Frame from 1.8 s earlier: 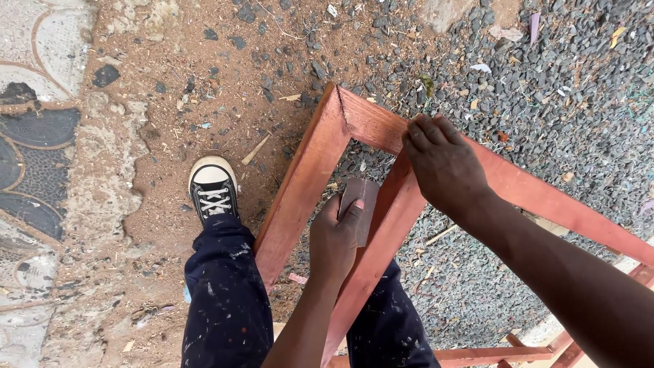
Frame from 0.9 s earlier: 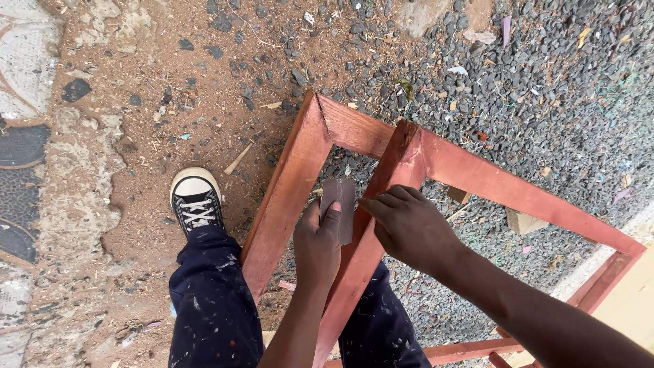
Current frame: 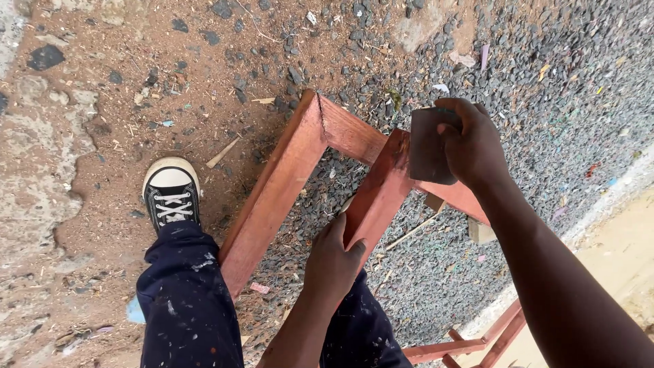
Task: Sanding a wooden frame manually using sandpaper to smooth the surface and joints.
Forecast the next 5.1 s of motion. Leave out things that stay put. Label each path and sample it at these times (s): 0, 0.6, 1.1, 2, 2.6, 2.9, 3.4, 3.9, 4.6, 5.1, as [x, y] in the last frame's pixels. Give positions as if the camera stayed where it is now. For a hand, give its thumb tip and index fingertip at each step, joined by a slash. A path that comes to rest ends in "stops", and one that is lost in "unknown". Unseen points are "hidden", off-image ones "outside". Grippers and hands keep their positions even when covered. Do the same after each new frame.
folded dark sandpaper: [431, 146] [413, 150] [404, 171] [398, 163] [401, 142] [400, 139] [404, 153] [404, 153] [383, 209] [475, 150]
left hand: [364, 238]/[343, 214] [354, 247]/[337, 225] [354, 246]/[334, 222] [352, 245]/[336, 215] [354, 245]/[339, 216] [353, 244]/[340, 215] [357, 238]/[354, 208] [375, 223]/[360, 200] [351, 205]/[346, 199] [388, 227]/[364, 193]
right hand: [443, 125]/[438, 103] [405, 131]/[416, 113] [399, 152]/[420, 135] [395, 146]/[418, 130] [396, 140]/[420, 117] [391, 140]/[415, 123] [389, 158]/[416, 142] [390, 157]/[420, 138] [370, 201]/[405, 185] [487, 137]/[512, 124]

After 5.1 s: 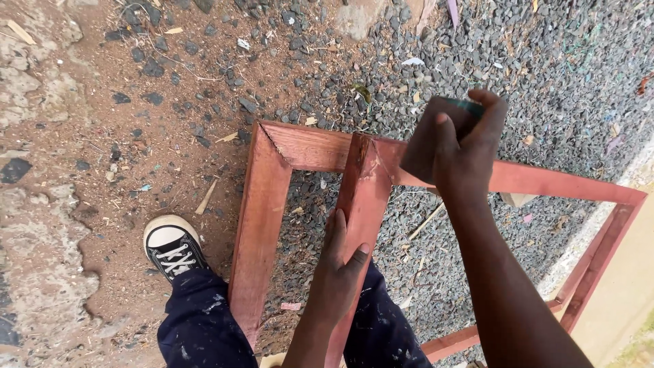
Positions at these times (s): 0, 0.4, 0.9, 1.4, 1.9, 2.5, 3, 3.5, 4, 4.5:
folded dark sandpaper: [437, 138] [394, 185] [388, 192] [410, 179] [349, 125] [376, 145] [365, 169] [363, 226] [383, 198] [371, 202]
left hand: [365, 243]/[339, 209] [375, 205]/[344, 179] [391, 170]/[363, 138] [380, 219]/[346, 194] [372, 285]/[318, 274] [263, 265]/[278, 251] [311, 293]/[309, 267] [354, 258]/[327, 226] [358, 251]/[320, 227] [363, 279]/[323, 259]
right hand: [446, 120]/[471, 98] [384, 192]/[394, 167] [388, 209]/[391, 173] [406, 186]/[404, 161] [359, 141]/[340, 105] [366, 199]/[333, 165] [382, 181]/[342, 163] [392, 242]/[358, 215] [411, 208]/[378, 186] [395, 211]/[368, 194]

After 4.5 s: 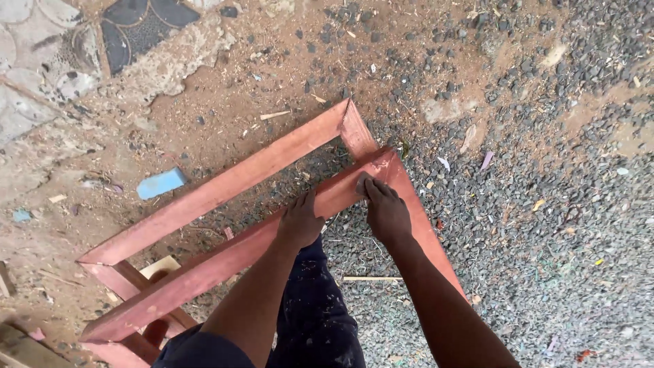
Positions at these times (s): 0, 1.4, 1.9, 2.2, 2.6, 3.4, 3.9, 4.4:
folded dark sandpaper: [365, 185] [366, 174] [359, 165] [375, 165] [345, 174] [361, 157] [354, 170] [377, 159]
left hand: [322, 216]/[312, 190] [335, 205]/[324, 185] [304, 193]/[308, 196] [265, 231]/[256, 227] [260, 221]/[258, 226] [312, 212]/[310, 193] [296, 219]/[280, 206] [286, 218]/[277, 211]
right hand: [372, 201]/[367, 180] [368, 172]/[364, 158] [357, 176]/[338, 172] [372, 195]/[353, 165] [331, 212]/[307, 183] [363, 172]/[360, 158] [362, 183]/[353, 160] [376, 175]/[363, 153]

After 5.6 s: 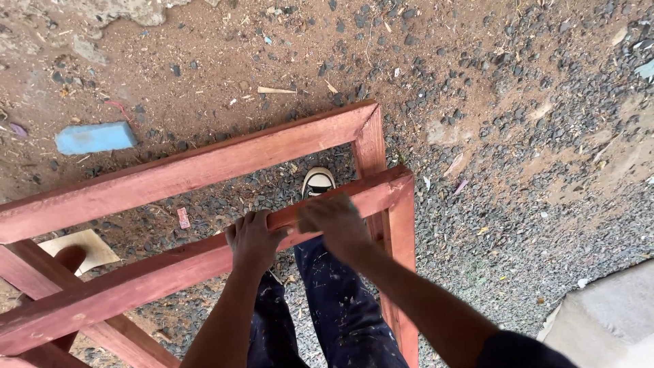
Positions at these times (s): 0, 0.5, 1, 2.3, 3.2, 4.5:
folded dark sandpaper: [325, 213] [330, 210] [255, 243] [275, 229] [324, 213] [320, 212]
left hand: [290, 227]/[270, 213] [289, 231]/[269, 213] [224, 256]/[205, 228] [177, 286]/[148, 259] [173, 289]/[145, 261] [170, 288]/[142, 254]
right hand: [325, 218]/[309, 215] [337, 225]/[314, 209] [254, 269]/[226, 237] [268, 241]/[254, 230] [320, 229]/[306, 207] [315, 227]/[308, 214]

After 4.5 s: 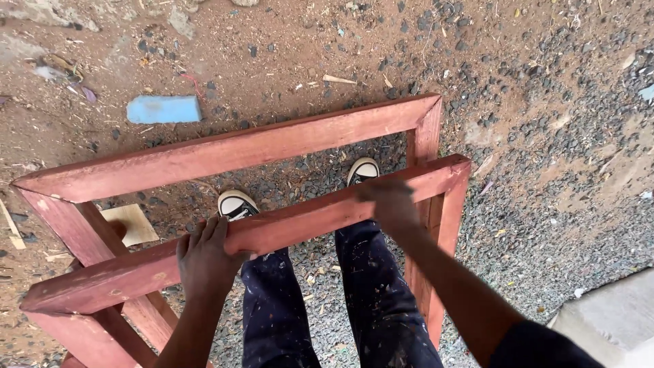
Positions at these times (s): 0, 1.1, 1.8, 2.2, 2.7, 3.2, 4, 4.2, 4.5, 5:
folded dark sandpaper: [383, 191] [457, 172] [392, 186] [449, 174] [365, 192] [276, 209] [274, 217] [259, 218] [276, 212] [281, 208]
left hand: [250, 254]/[224, 218] [307, 230]/[297, 203] [298, 238]/[278, 211] [250, 252]/[223, 230] [197, 268]/[165, 239] [234, 250]/[196, 233] [233, 251]/[198, 234] [231, 250]/[197, 233] [250, 244]/[244, 219] [259, 239]/[256, 215]
right hand: [378, 205]/[370, 193] [448, 194]/[449, 158] [382, 209]/[373, 196] [430, 190]/[422, 177] [361, 206]/[352, 188] [273, 218]/[260, 214] [275, 227]/[266, 222] [259, 222]/[252, 216] [273, 223]/[267, 204] [272, 229]/[282, 200]

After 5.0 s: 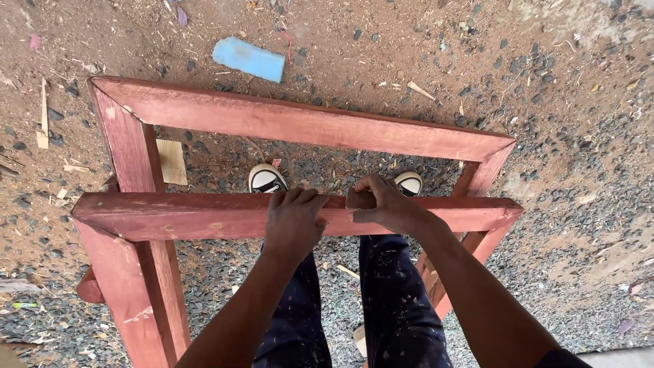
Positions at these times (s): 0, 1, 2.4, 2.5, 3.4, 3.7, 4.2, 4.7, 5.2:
folded dark sandpaper: [360, 200] [327, 189] [324, 187] [336, 191] [325, 186] [324, 187] [393, 203] [332, 201] [327, 210]
left hand: [322, 222]/[325, 198] [325, 226]/[285, 198] stops
right hand: [348, 217]/[358, 192] [324, 189]/[319, 186] [313, 189]/[315, 187] [331, 189]/[330, 188] [315, 190]/[318, 187] [312, 193]/[317, 189] [397, 217]/[385, 196] [340, 211]/[323, 194] [339, 218]/[315, 197]

